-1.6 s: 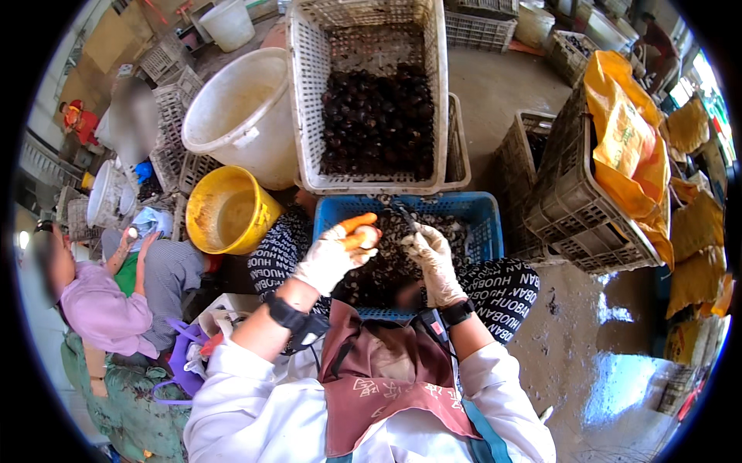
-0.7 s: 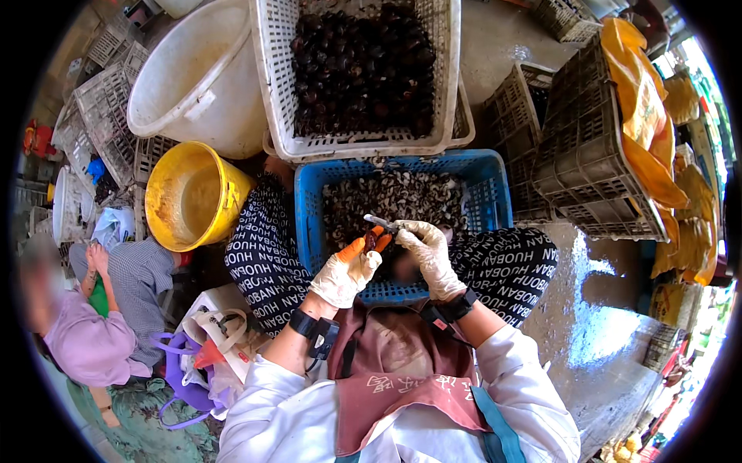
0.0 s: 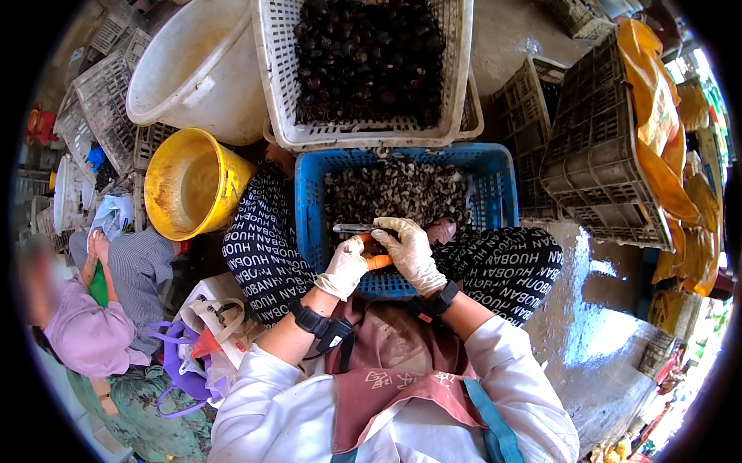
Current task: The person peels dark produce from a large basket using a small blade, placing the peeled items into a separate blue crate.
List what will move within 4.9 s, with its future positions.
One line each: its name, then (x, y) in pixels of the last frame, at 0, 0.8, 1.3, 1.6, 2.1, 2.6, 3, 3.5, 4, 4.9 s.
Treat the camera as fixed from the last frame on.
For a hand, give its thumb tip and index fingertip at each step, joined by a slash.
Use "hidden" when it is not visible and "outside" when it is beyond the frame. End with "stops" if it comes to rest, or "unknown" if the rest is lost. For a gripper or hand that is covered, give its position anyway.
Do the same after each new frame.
small metal peeling knife: (355, 228) (375, 248) (394, 231) (373, 251) (384, 237) (370, 259) (373, 256) (391, 243) (371, 255) (378, 241)
water chestnut: (373, 248) (372, 242) (367, 253) (367, 244) (365, 257) (377, 254) (370, 251) (362, 246) (380, 267) (365, 245)
left hand: (387, 260)/(386, 238) (385, 259)/(380, 226) (378, 266)/(378, 243) (378, 259)/(377, 229) (376, 274)/(377, 252) (387, 268)/(382, 243) (377, 257)/(379, 241) (372, 262)/(369, 234) (385, 280)/(390, 259) (364, 249)/(371, 230)
right hand: (378, 233)/(381, 222) (399, 252)/(398, 239) (412, 237)/(413, 229) (392, 255)/(391, 246) (402, 243)/(402, 236) (393, 259)/(393, 247) (396, 254)/(396, 245) (415, 247)/(413, 234) (393, 255)/(392, 243) (399, 245)/(400, 233)

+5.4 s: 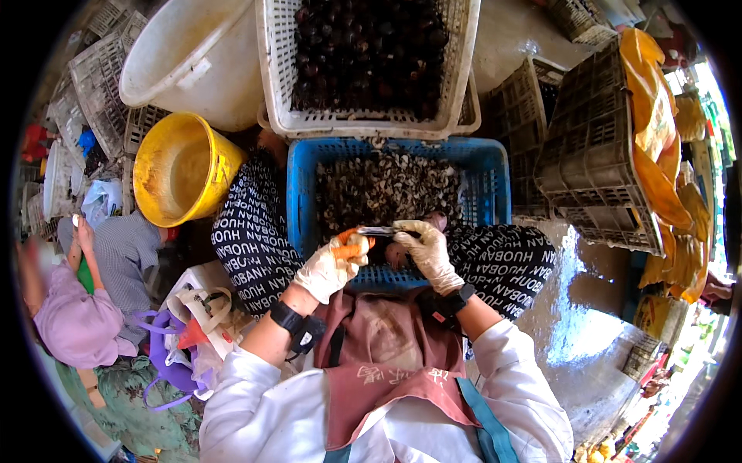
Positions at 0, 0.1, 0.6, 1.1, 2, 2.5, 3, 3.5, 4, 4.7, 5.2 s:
small metal peeling knife: (377, 231) (359, 242) (367, 235) (372, 237) (376, 227) (393, 219) (365, 237) (370, 234) (381, 230) (374, 234) (383, 225)
right hand: (397, 236)/(397, 225) (385, 244)/(384, 234) (388, 237)/(388, 225) (392, 241)/(393, 229) (394, 233)/(394, 225) (412, 230)/(413, 221) (391, 241)/(390, 231) (391, 240)/(392, 228) (399, 236)/(399, 224) (392, 237)/(393, 228) (401, 232)/(402, 226)

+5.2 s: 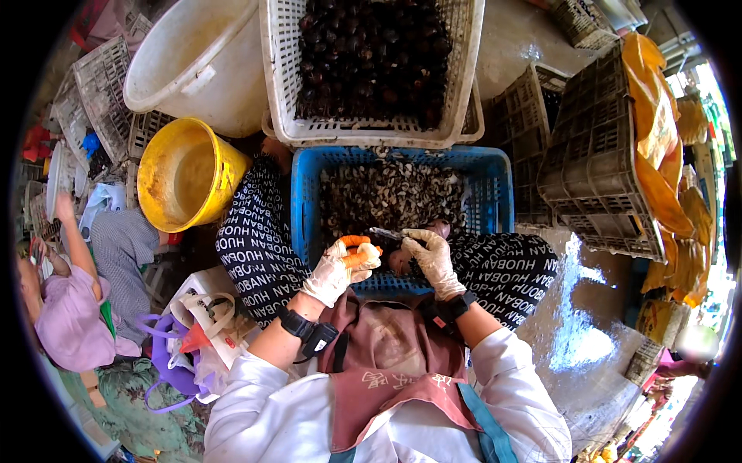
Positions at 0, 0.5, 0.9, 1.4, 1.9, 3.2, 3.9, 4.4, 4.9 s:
small metal peeling knife: (387, 234) (390, 230) (372, 243) (392, 220) (391, 219) (361, 244) (391, 235) (390, 235) (372, 227)
water chestnut: hidden hidden hidden hidden hidden (363, 240) (372, 259) (380, 268) (374, 249)
left hand: (367, 254)/(368, 238) (372, 247)/(368, 232) (377, 254)/(368, 219) (353, 186)/(365, 189) (383, 108)/(389, 85) (377, 256)/(375, 231) (379, 275)/(382, 257) (386, 285)/(390, 263) (383, 262)/(377, 237)
right hand: (405, 241)/(405, 234) (408, 238)/(410, 228) (398, 245)/(398, 234) (411, 230)/(407, 228) (408, 229)/(402, 230) (385, 248)/(385, 236) (409, 241)/(410, 234) (408, 239)/(408, 233) (389, 239)/(385, 239)

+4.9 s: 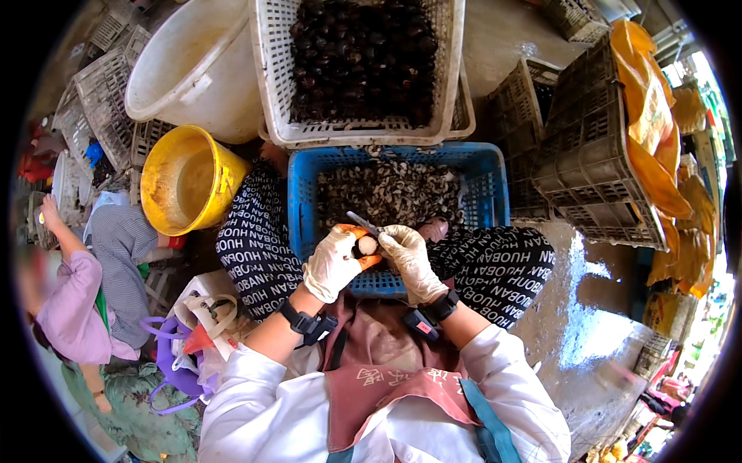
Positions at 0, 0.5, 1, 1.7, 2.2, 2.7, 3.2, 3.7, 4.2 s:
small metal peeling knife: (364, 223) (377, 236) (389, 253) (383, 221) (373, 249) (356, 227) (388, 231) (373, 236) (386, 222)
water chestnut: (366, 245) (349, 237) (363, 258) (359, 235) (354, 251) (367, 247) (365, 254) (362, 249) (361, 248)
left hand: (375, 257)/(369, 233) (363, 246)/(358, 222) (369, 271)/(373, 248) (368, 242)/(368, 223) (365, 264)/(368, 239) (378, 257)/(374, 241) (370, 262)/(373, 244) (366, 256)/(368, 239) (367, 252)/(369, 229)
right hand: (381, 235)/(377, 235) (399, 244)/(398, 237) (408, 249)/(406, 241) (403, 229)/(402, 221) (408, 246)/(406, 235) (376, 234)/(377, 228) (404, 236)/(406, 227) (394, 241)/(394, 235) (403, 232)/(406, 224)

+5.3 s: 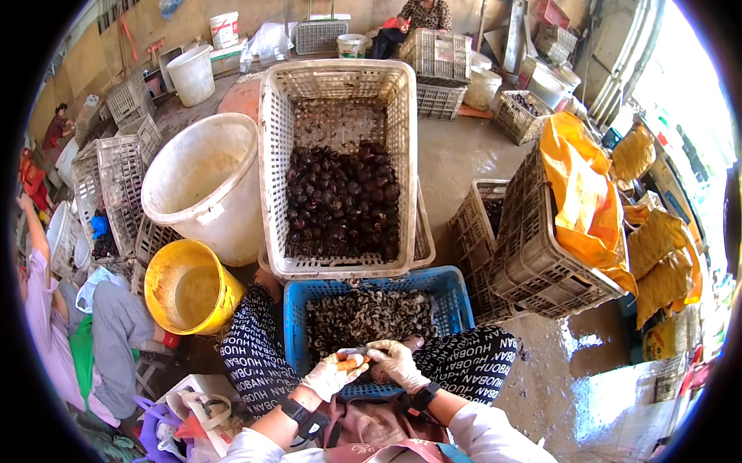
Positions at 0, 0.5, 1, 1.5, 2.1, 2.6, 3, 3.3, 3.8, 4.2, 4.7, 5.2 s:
small metal peeling knife: (354, 351) (352, 354) (362, 348) (372, 348) (361, 356) (360, 352) (377, 346) (359, 357) (367, 353) (365, 349) (358, 352) (354, 359)
left hand: (353, 359)/(357, 354) (348, 357)/(353, 354) (350, 361)/(357, 357) (355, 363)/(359, 356) (360, 368)/(362, 362) (356, 364)/(360, 355) (357, 367)/(361, 355) (359, 365)/(359, 348) (362, 365)/(353, 339) (346, 356)/(356, 347) (352, 360)/(357, 353) (349, 362)/(355, 356)
right hand: (374, 350)/(376, 345) (369, 354)/(368, 348) (376, 351)/(377, 346) (383, 352)/(383, 347) (376, 356)/(378, 351) (378, 357)/(379, 350) (390, 350)/(393, 343) (378, 358)/(380, 350) (381, 358)/(384, 354) (379, 353)/(381, 345) (378, 356)/(379, 348) (374, 361)/(374, 352)

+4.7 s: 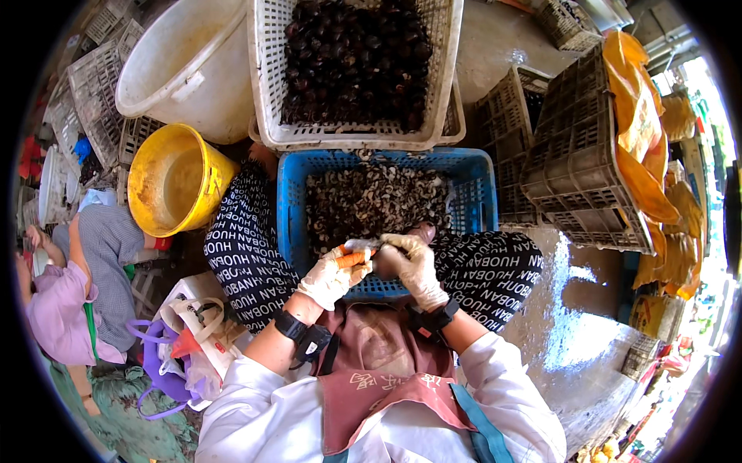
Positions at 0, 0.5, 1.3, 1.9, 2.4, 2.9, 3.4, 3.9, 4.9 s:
small metal peeling knife: (364, 243) (358, 252) (360, 246) (356, 252) (364, 248) (376, 240) (382, 226) (377, 225) (385, 220)
left hand: (356, 253)/(363, 243) (353, 256)/(360, 247) (347, 252)/(356, 238) (351, 258)/(358, 246) (352, 257)/(359, 244) (360, 261)/(355, 236) (343, 194)/(355, 205) (332, 102)/(332, 93) (369, 121)/(370, 99)
right hand: (387, 250)/(389, 239) (382, 255)/(382, 244) (382, 249)/(382, 240) (378, 255)/(381, 244) (384, 252)/(385, 241) (394, 246)/(396, 239) (399, 236)/(397, 232) (394, 235)/(388, 236) (400, 230)/(394, 237)

